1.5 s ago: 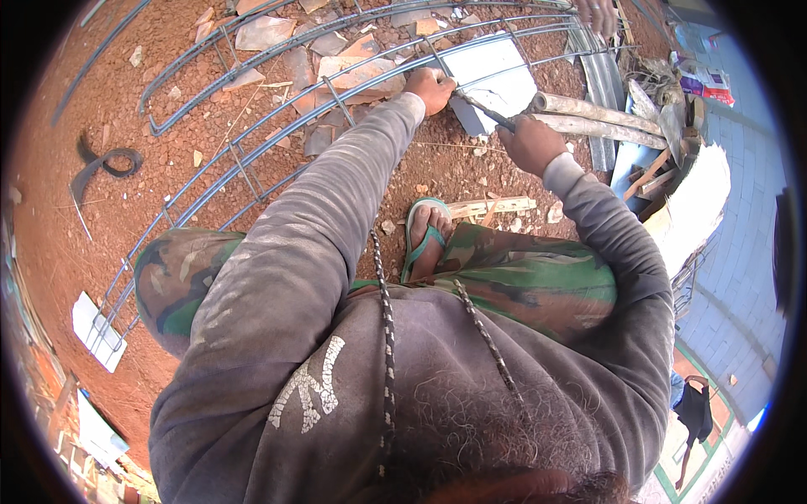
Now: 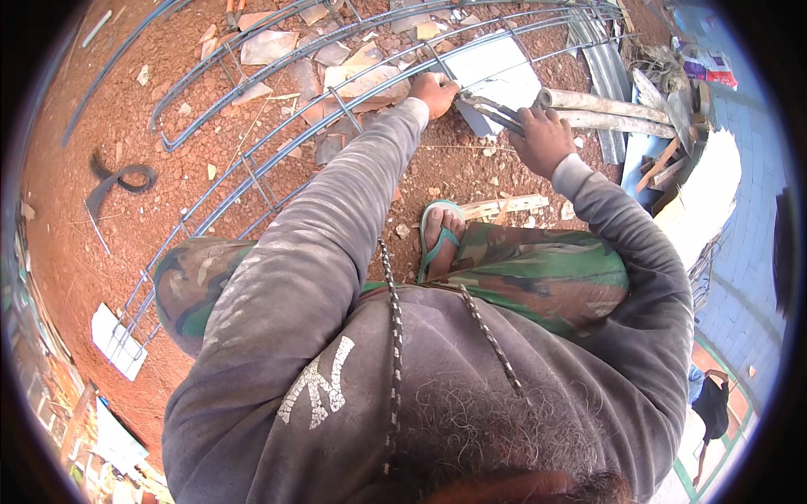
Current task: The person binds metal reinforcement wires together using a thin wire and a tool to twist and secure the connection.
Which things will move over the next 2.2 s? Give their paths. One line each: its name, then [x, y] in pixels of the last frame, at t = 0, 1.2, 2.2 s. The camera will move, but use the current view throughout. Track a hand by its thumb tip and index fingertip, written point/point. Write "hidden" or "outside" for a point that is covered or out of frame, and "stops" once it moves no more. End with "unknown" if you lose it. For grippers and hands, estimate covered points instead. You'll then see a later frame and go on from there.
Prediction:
dark metal pincer pliers: [497, 113] [498, 128] [547, 133]
left hand: [460, 83]/[449, 90] [459, 85]/[449, 91] [466, 100]/[446, 97]
right hand: [510, 136]/[528, 121] [512, 132]/[493, 142] [545, 155]/[548, 131]

